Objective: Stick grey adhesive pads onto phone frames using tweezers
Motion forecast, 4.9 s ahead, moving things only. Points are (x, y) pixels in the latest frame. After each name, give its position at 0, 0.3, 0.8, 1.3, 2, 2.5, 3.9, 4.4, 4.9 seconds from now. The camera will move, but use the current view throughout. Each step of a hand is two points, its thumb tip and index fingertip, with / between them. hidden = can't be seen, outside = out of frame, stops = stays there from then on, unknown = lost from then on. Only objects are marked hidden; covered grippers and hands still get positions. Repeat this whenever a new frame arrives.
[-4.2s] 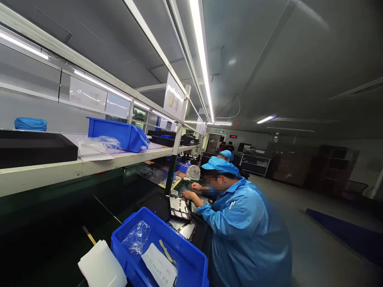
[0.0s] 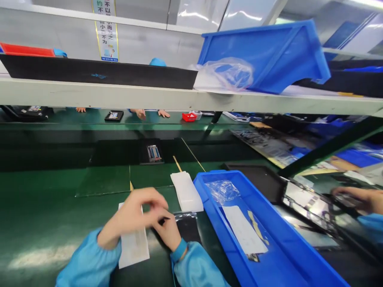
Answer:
black tweezers: (164, 218) (160, 217) (161, 219) (160, 217) (149, 246) (153, 239) (148, 207) stops
black tray with phone frame: (152, 152) (152, 152) (145, 156) (102, 205) (89, 274) stops
white sheet of grey adhesive pads: (133, 238) (133, 238) (133, 238) (133, 238) (129, 219) (131, 219) (131, 223) stops
left hand: (161, 207)/(166, 207) (144, 162)/(140, 161) (130, 156)/(128, 156) (96, 175)/(97, 174) (127, 218)/(133, 215) (135, 226)/(136, 207) (138, 220)/(138, 200) (139, 223)/(138, 200) (139, 223)/(138, 200)
right hand: (152, 216)/(149, 215) (152, 216)/(150, 215) (151, 216)/(150, 217) (152, 214)/(149, 210) (136, 250)/(138, 245) (140, 241)/(142, 235) (140, 208)/(142, 205) stops

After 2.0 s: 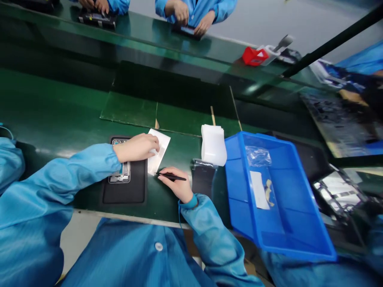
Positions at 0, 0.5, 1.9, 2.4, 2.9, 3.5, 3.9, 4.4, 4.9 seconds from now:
black tweezers: (171, 176) (175, 172) (175, 148) (175, 147) (175, 147) (183, 148) (189, 155) (188, 157) (192, 156)
small grey adhesive pad: hidden hidden hidden hidden hidden (164, 146) (164, 152) (163, 154) (169, 152)
left hand: (153, 151)/(158, 150) (157, 158)/(160, 145) (161, 155)/(164, 140) (161, 157)/(164, 139) (161, 158)/(164, 139) (160, 159)/(165, 138) (165, 152)/(165, 150) (165, 152)/(164, 152) (156, 153)/(160, 142)
right hand: (159, 176)/(160, 173) (163, 170)/(165, 167) (166, 146)/(168, 144) (166, 146)/(168, 145) (166, 146)/(168, 145) (171, 145)/(174, 145) (174, 152)/(177, 151) (173, 155)/(177, 154) (179, 153)/(183, 153)

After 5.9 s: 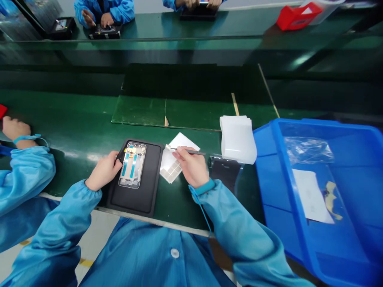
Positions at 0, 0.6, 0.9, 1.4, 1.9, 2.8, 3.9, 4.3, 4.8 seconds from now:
black tweezers: (188, 151) (201, 151) (207, 147) (204, 149) (208, 154) (176, 156) stops
black tray with phone frame: (135, 177) (139, 162) (137, 158) (137, 158) (148, 161) (163, 173) (160, 167) stops
white sheet of grey adhesive pads: (177, 158) (187, 156) (189, 157) (193, 160) (204, 163) stops
small grey adhesive pad: (168, 147) (181, 155) (185, 149) (183, 148) (186, 161) (161, 159) stops
left hand: (119, 160)/(121, 156) (122, 149)/(122, 143) (168, 167)/(172, 164) (176, 179)/(179, 165) (131, 156)/(130, 146) (151, 162)/(153, 155) (151, 163)/(154, 156) (151, 163)/(153, 156) (152, 165)/(156, 159)
right hand: (178, 147)/(182, 149) (190, 152)/(194, 151) (196, 147)/(200, 147) (191, 146)/(197, 147) (193, 155)/(198, 156) (162, 155)/(167, 157) stops

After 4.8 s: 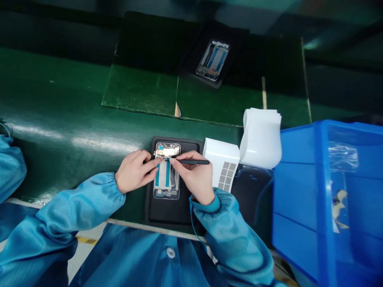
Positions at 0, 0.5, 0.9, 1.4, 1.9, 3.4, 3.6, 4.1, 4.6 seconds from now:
black tweezers: (189, 161) (197, 161) (196, 162) (195, 162) (220, 160) (239, 171) (292, 185) (260, 203) (246, 207)
black tray with phone frame: (173, 182) (176, 187) (179, 193) (182, 199) (171, 198) hidden hidden hidden hidden
black tray with phone frame: (214, 56) (214, 56) (214, 56) (214, 56) (214, 56) (167, 72) (157, 106) (169, 167) (169, 167)
left hand: (156, 168)/(161, 159) (157, 169)/(162, 159) (156, 171)/(161, 161) (155, 170)/(162, 160) (132, 158)/(132, 147) (136, 60)/(130, 70) (133, 69)/(129, 81) (205, 154)/(206, 145) (209, 189)/(217, 177)
right hand: (171, 158)/(176, 159) (177, 157)/(182, 157) (178, 158)/(183, 157) (179, 157)/(183, 157) (201, 151)/(206, 152) (218, 164)/(220, 163) (263, 172)/(266, 170) (235, 194)/(237, 191) (226, 199)/(229, 197)

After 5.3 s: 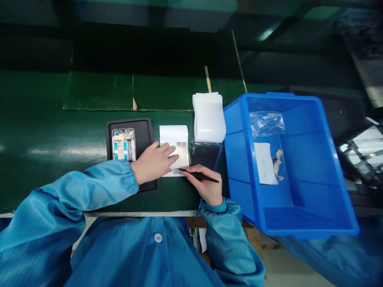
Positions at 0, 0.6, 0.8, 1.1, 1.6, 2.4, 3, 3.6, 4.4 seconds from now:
black tweezers: (200, 175) (202, 177) (199, 176) (210, 175) (157, 149) (142, 139) stops
small grey adhesive pad: (181, 171) (177, 172) (176, 171) (181, 170) (133, 154) (124, 143) stops
left hand: (172, 168)/(177, 156) (166, 167)/(171, 159) (167, 167)/(169, 159) (167, 167)/(171, 159) (113, 149)/(118, 141) (113, 146)/(115, 140) (114, 146)/(116, 140) (114, 147)/(117, 140) (118, 151)/(123, 145)
right hand: (186, 172)/(187, 170) (186, 175)/(188, 171) (184, 174)/(186, 172) (192, 172)/(196, 170) (140, 150)/(148, 149) (126, 140)/(132, 140) stops

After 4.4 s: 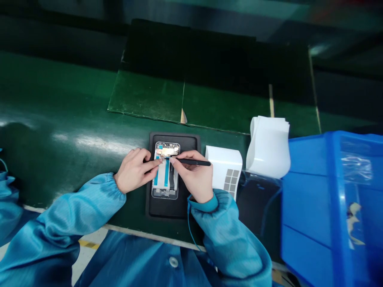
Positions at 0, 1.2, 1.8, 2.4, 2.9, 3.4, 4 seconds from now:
black tweezers: (191, 161) (255, 200) (319, 251) (318, 226) (311, 224) stops
black tray with phone frame: (173, 176) (172, 180) (181, 179) stops
left hand: (156, 167)/(162, 160) (153, 166)/(155, 162) (258, 183)/(259, 169) (259, 188)/(259, 186) (258, 187)/(253, 187) stops
right hand: (172, 158)/(177, 158) (225, 188)/(233, 184) (287, 225)/(295, 226) (289, 209)/(306, 211) (281, 205)/(297, 206) stops

